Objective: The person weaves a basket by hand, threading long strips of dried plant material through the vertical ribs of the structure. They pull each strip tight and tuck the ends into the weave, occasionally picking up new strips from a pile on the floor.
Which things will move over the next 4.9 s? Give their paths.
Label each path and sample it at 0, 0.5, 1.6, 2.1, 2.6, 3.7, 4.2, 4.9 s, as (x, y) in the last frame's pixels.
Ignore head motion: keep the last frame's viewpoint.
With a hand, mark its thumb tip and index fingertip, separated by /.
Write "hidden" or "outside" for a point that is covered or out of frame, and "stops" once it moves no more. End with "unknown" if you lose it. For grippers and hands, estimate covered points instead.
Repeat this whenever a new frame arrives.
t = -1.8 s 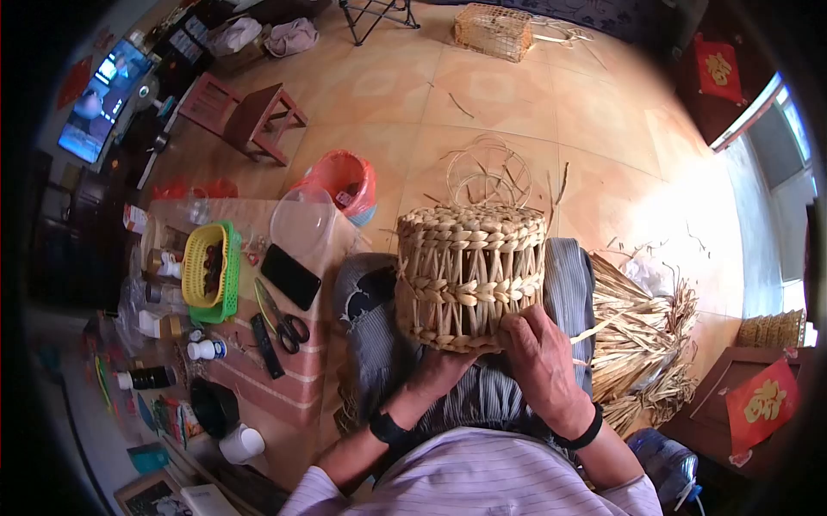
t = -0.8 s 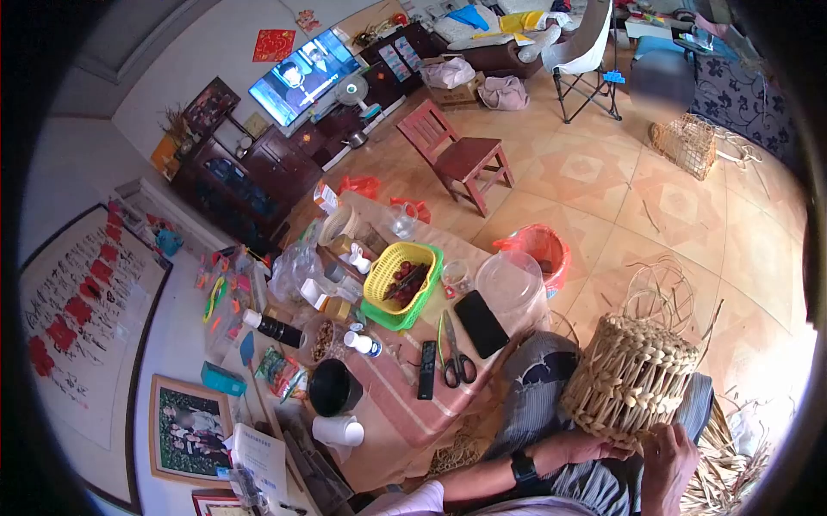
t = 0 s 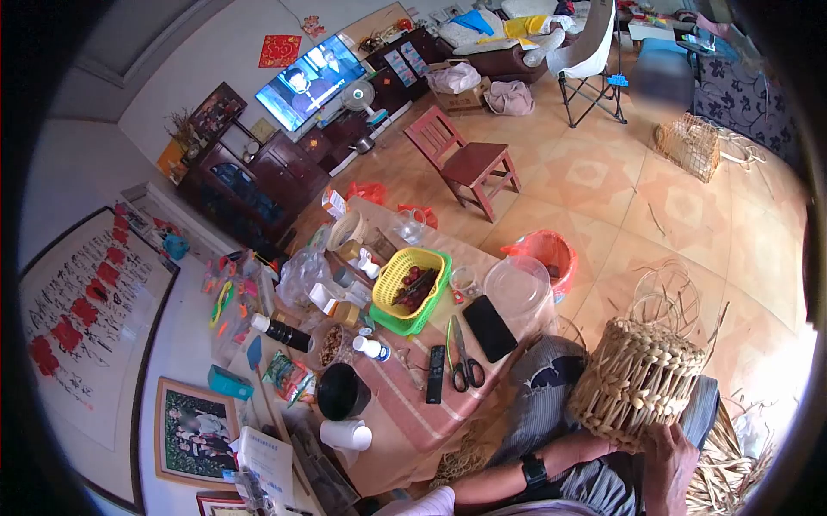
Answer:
long dried reed strip: hidden hidden (652, 449) (653, 462) (654, 474) hidden hidden (642, 469)
left hand: (625, 444)/(641, 430) (623, 438)/(635, 422) (614, 461)/(626, 441) (635, 441)/(640, 430) (635, 442)/(642, 429) (608, 455)/(614, 448) (606, 447)/(615, 442) (607, 440)/(618, 428)
right hand: (650, 443)/(655, 438) (648, 446)/(655, 444) (664, 447)/(670, 437) (654, 437)/(660, 433) (655, 447)/(660, 439) (616, 461)/(623, 450) (618, 454)/(620, 443) (666, 501)/(669, 483)

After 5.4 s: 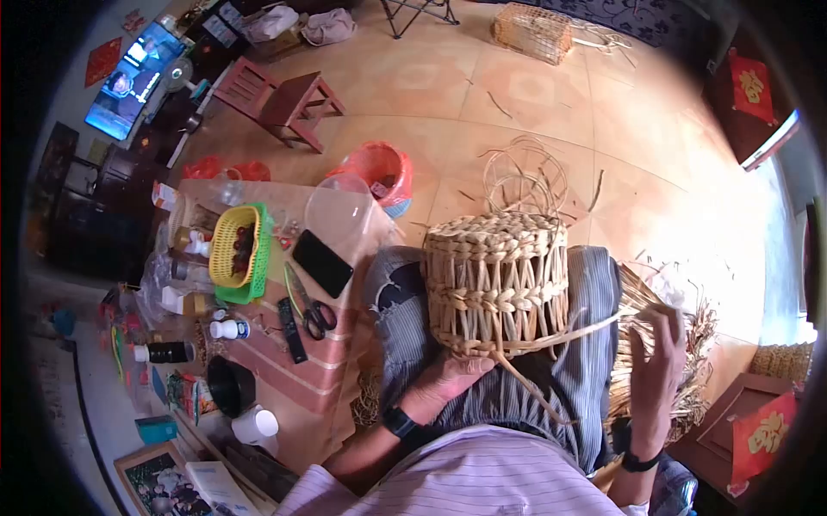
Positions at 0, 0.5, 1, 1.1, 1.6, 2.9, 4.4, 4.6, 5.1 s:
long dried reed strip: (569, 335) (596, 339) (602, 341) (605, 340) (598, 351) hidden (534, 367) (614, 397) (572, 391)
left hand: (488, 365)/(491, 320) (501, 357)/(500, 319) (502, 357)/(497, 315) (503, 355)/(498, 314) (512, 354)/(513, 342) (499, 342)/(513, 336) (474, 332)/(487, 314) (484, 343)/(492, 317) (505, 340)/(508, 326)
right hand: (636, 332)/(641, 324) (525, 357)/(536, 354) (531, 349)/(543, 348) (530, 347)/(543, 346) (511, 350)/(518, 334) (515, 351)/(522, 347) (541, 352)/(536, 330) (524, 377)/(526, 367) (527, 349)/(528, 334)

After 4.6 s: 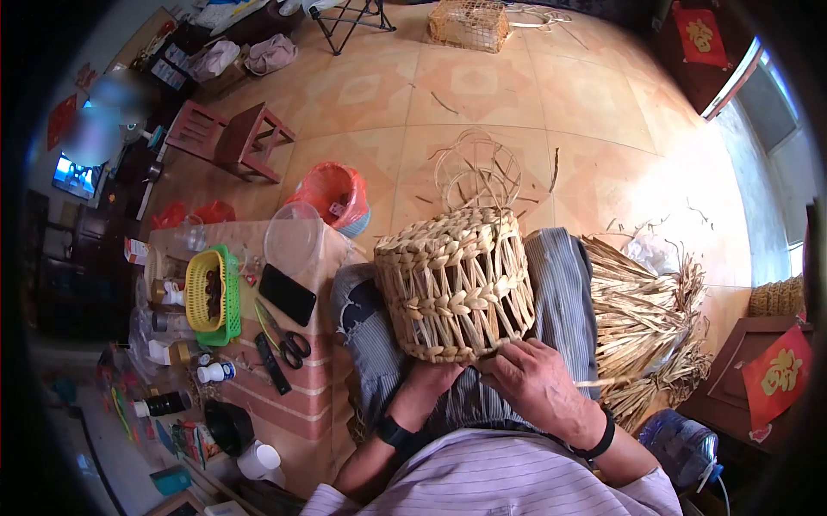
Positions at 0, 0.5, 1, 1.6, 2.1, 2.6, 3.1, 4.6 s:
long dried reed strip: (592, 383) (544, 384) (495, 382) (535, 382) (522, 375) (517, 376) (552, 384) (554, 382)
left hand: (453, 347)/(458, 319) (473, 341)/(474, 326) (483, 364)/(487, 338) (471, 351)/(483, 341) (465, 348)/(456, 317) (462, 351)/(450, 325) (443, 380)/(453, 330) (453, 366)/(461, 332)
right hand: (492, 377)/(492, 367) (491, 348)/(488, 333) (494, 359)/(493, 350) (529, 351)/(540, 337) (521, 343)/(528, 341) (525, 340)/(532, 341) (655, 337)/(653, 340) (638, 314)/(633, 313)

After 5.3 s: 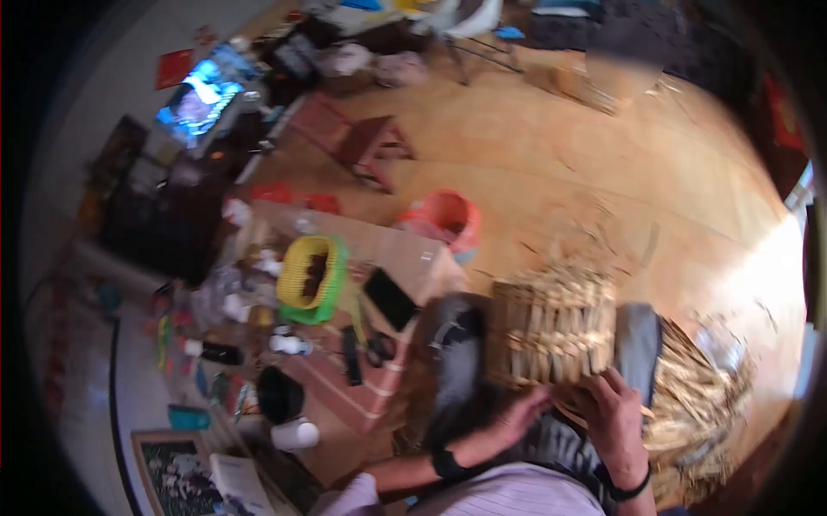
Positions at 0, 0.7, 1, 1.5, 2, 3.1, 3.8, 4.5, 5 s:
long dried reed strip: (576, 419) (642, 407) (574, 428) (637, 412) (638, 405) (633, 408) (636, 409) (632, 407) (629, 409)
left hand: (540, 398)/(550, 390) (547, 384)/(554, 362) (553, 394)/(559, 370) (549, 390)/(557, 385) (548, 386)/(550, 357) (552, 387)/(556, 360) (543, 388)/(550, 367) stops
right hand: (581, 396)/(584, 389) (571, 389)/(578, 378) (567, 383)/(583, 374) (566, 389)/(576, 384) (573, 387)/(579, 380) (565, 388)/(571, 377) stops

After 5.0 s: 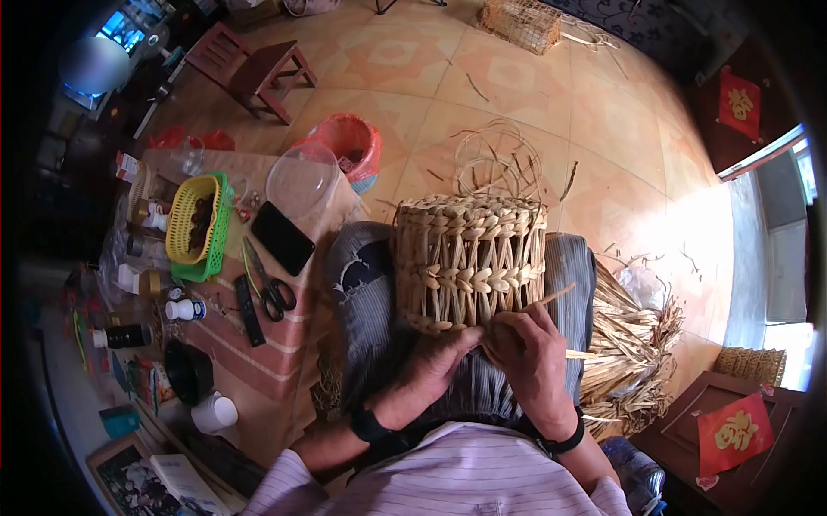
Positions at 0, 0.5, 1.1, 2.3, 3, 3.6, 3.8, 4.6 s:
long dried reed strip: (580, 355) (582, 356) (586, 356) (586, 347) (521, 371) (580, 349) (604, 348) (586, 349)
dried reed strip: hidden (589, 416) (608, 418) hidden (611, 348) (609, 389) hidden hidden
left hand: (476, 333)/(479, 307) (478, 335)/(471, 302) (475, 333)/(473, 299) (473, 335)/(469, 297) (479, 342)/(476, 288) (475, 355)/(476, 314) (473, 336)/(469, 296) (486, 333)/(484, 298)
right hand: (497, 334)/(501, 319) (499, 335)/(509, 320) (510, 332)/(512, 324) (509, 323)/(512, 308) (528, 352)/(538, 338) (509, 367)/(509, 345) (516, 346)/(520, 330) (506, 344)/(498, 323)

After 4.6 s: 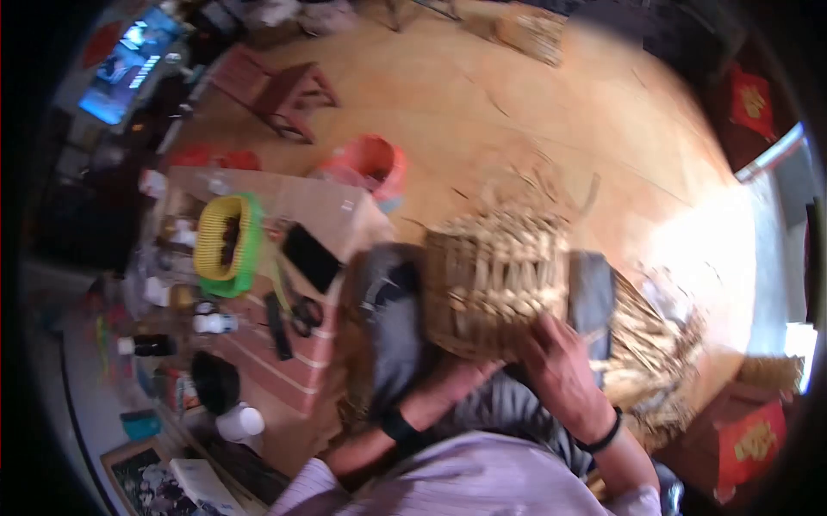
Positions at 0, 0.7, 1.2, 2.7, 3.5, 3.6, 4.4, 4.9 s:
long dried reed strip: (602, 365) hidden hidden hidden (552, 365) (552, 365) (627, 362) (628, 366)
left hand: (507, 350)/(506, 316) (487, 334)/(514, 322) (476, 330)/(505, 317) (497, 339)/(502, 330) (498, 348)/(497, 322) (496, 348)/(493, 319) (512, 360)/(512, 310) (508, 350)/(513, 312)
right hand: (526, 361)/(518, 341) (529, 348)/(538, 343) (527, 353)/(532, 344) (522, 352)/(537, 355) (575, 332)/(580, 332) (570, 338)/(577, 334) (550, 347)/(556, 335) (549, 355)/(546, 328)

